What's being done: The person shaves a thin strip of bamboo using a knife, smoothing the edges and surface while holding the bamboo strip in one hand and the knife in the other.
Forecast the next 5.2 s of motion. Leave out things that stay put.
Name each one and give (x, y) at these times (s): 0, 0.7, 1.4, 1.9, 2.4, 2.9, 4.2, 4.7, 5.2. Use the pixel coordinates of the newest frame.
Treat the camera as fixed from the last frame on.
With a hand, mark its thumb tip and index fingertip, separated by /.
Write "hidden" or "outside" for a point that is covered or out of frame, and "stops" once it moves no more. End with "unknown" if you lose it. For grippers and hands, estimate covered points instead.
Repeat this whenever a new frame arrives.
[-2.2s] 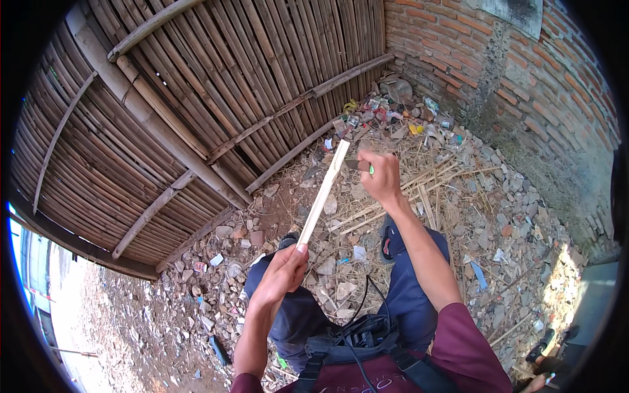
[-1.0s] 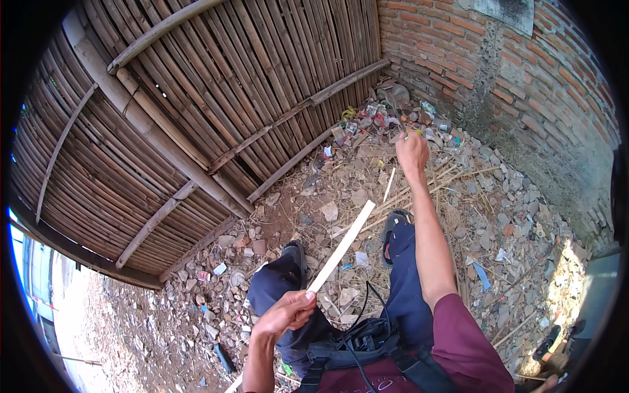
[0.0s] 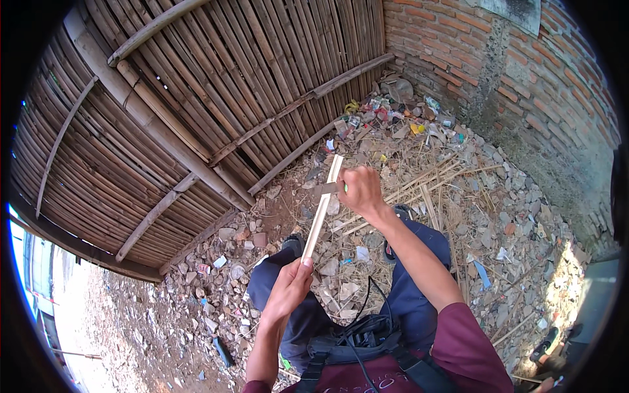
short greenish bamboo strip: (314, 232) (300, 240) (305, 241) (300, 255) (301, 244) (302, 246) (300, 237) (306, 235) (310, 228)
green-handled knife: (339, 188) (370, 154) (331, 188) (374, 140) (322, 202) (334, 179) (324, 209) (330, 207) (333, 198)
left hand: (310, 257)/(309, 278) (295, 268)/(297, 283) (302, 266)/(300, 273) (299, 280)/(297, 288) (299, 266)/(301, 283) (302, 270)/(303, 286) (297, 258)/(302, 272) (303, 259)/(302, 276) (308, 256)/(307, 271)
right hand: (338, 177)/(341, 181) (367, 153)/(365, 153) (338, 182)/(337, 185) (376, 147)/(373, 149) (328, 196)/(327, 198) (348, 173)/(347, 178) (327, 198)/(332, 202) (330, 195)/(336, 199) (334, 186)/(337, 190)

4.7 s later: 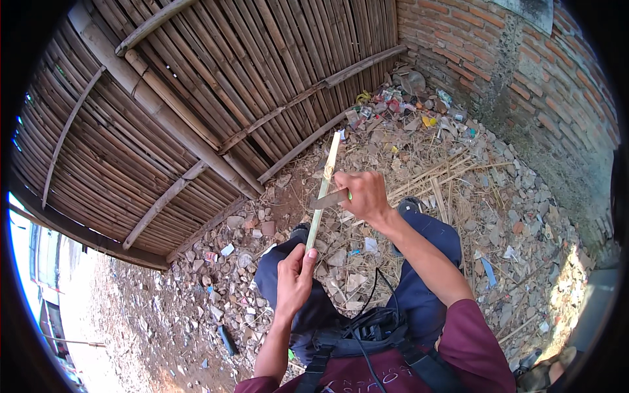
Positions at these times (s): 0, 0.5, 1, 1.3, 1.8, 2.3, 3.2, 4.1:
short greenish bamboo strip: (316, 224) (320, 217) (316, 219) (308, 221) (317, 217) (317, 212) (345, 236) (326, 224)
green-handled knife: (341, 196) (343, 187) (358, 157) (354, 172) (336, 190) (333, 198) (383, 133) (352, 181)
left hand: (312, 249)/(310, 265) (317, 246)/(315, 261) (311, 246)/(308, 255) (300, 248)/(303, 262) (311, 244)/(310, 256) (311, 236)/(312, 252) (328, 260)/(328, 279) (314, 249)/(316, 261)
right hand: (341, 184)/(347, 188) (345, 175)/(349, 180) (364, 156)/(362, 156) (357, 164)/(354, 166) (337, 183)/(337, 182) (333, 187)/(336, 186) (380, 135)/(378, 140) (353, 171)/(355, 174)

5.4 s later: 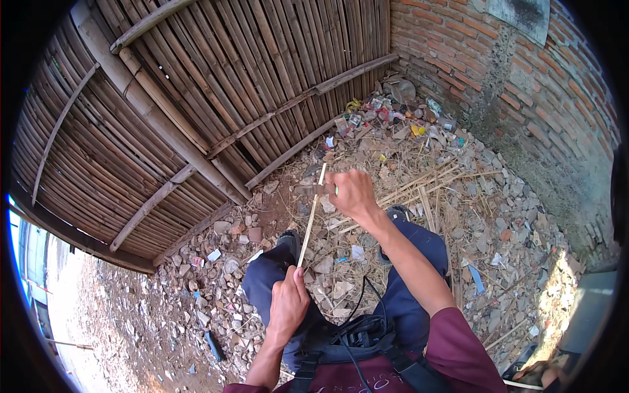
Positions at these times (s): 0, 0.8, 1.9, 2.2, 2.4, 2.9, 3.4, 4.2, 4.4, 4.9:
short greenish bamboo strip: (306, 242) (279, 256) (408, 76) (423, 139) (422, 207) stops
green-handled knife: (329, 190) (415, 154) hidden hidden hidden hidden hidden hidden hidden hidden
long pale bamboo strip: hidden hidden (450, 278) (450, 278) (450, 278) (450, 278) (450, 278) (439, 272) stops
left hand: (299, 270)/(300, 281) (261, 271)/(268, 296) (433, 102)/(413, 97) (466, 100)/(462, 61) (364, 173)/(360, 158) (286, 226)/(282, 230) (287, 229)/(282, 232) stops
right hand: (333, 184)/(332, 186) (407, 159)/(400, 164) (432, 304)/(425, 306) (430, 302)/(424, 301) (432, 306)/(427, 305) (421, 302)/(424, 297) (418, 297)/(423, 295) (428, 292)/(433, 291) (423, 284)/(427, 280) (408, 293)/(412, 290)

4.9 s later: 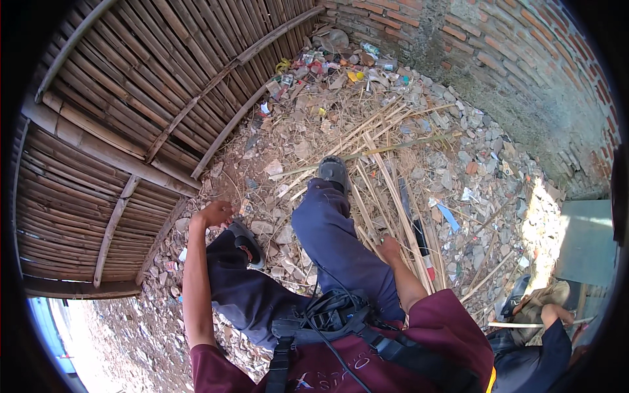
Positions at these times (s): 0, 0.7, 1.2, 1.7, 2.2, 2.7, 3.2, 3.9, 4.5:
green-handled knife: hidden hidden hidden hidden hidden (405, 203) (288, 73) (214, 140) (262, 150)
long pale bamboo strip: (401, 212) (401, 212) (401, 212) (401, 212) (401, 212) (396, 191) (309, 96) (211, 122) (251, 135)
left hand: (235, 209)/(233, 213) (351, 194)/(350, 154) (377, 356)/(402, 334) (362, 370)/(389, 351) (350, 373)/(382, 352) (278, 233)/(284, 201) (222, 157)/(223, 94) (172, 205)/(168, 213) (239, 205)/(243, 205)
right hand: (379, 245)/(383, 240) (384, 245)/(391, 241) (387, 234)/(393, 228) (390, 233)/(395, 225) (391, 233)/(395, 226) (397, 205)/(401, 196) (286, 83)/(287, 69) (220, 129)/(203, 127) (264, 155)/(259, 149)

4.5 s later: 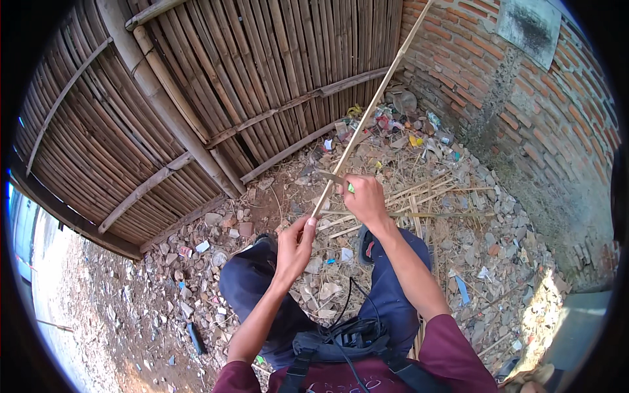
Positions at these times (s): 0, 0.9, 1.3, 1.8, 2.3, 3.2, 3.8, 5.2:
green-handled knife: (344, 184) (354, 184) (353, 184) (365, 167) (380, 167) (339, 212) (338, 219) (341, 205)
long pale bamboo strip: (339, 167) (357, 165) (353, 165) (351, 177) (350, 183) (345, 175) stops
left hand: (314, 222)/(313, 224) (322, 246)/(320, 245) (321, 249)/(317, 249) (316, 266)/(311, 264) (307, 278)/(309, 280) (314, 253)/(322, 259) (312, 252)/(324, 259) (314, 261)/(312, 260)
right hand: (345, 188)/(341, 181) (361, 185)/(358, 183) (358, 185)/(355, 182) (370, 169)/(365, 166) (382, 168)/(379, 165) (342, 207)/(343, 204) (339, 209)/(339, 208) (347, 194)/(349, 190)

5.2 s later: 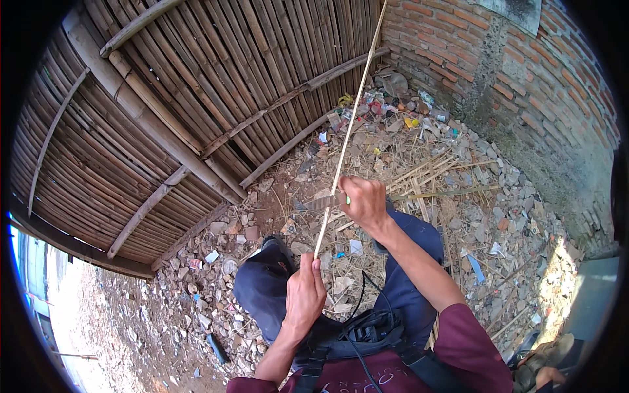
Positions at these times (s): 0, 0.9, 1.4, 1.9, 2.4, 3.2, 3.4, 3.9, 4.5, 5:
green-handled knife: (338, 200) (375, 161) (372, 172) (356, 182) (346, 195) (341, 201) (343, 200) (349, 194) (353, 191) (362, 174)
long pale bamboo strip: (339, 172) (349, 174) (346, 176) (332, 171) (336, 170) (342, 165) (346, 163) (351, 158) (354, 160) (356, 162)
left hand: (317, 262)/(316, 260) (313, 275)/(327, 288) (331, 241)/(325, 230) (320, 221)/(330, 230) (322, 223)/(330, 225) (332, 223)/(324, 220) (335, 225)/(326, 221) (335, 232)/(325, 227) (333, 242)/(323, 238) (333, 256)/(322, 253)
right hand: (343, 188)/(345, 184) (356, 166)/(344, 166) (347, 175)/(340, 171) (350, 188)/(359, 169) (349, 196)/(345, 190) (350, 200)/(345, 196) (351, 197)/(347, 192) (352, 193)/(350, 186) (354, 186)/(354, 184) (365, 172)/(362, 168)

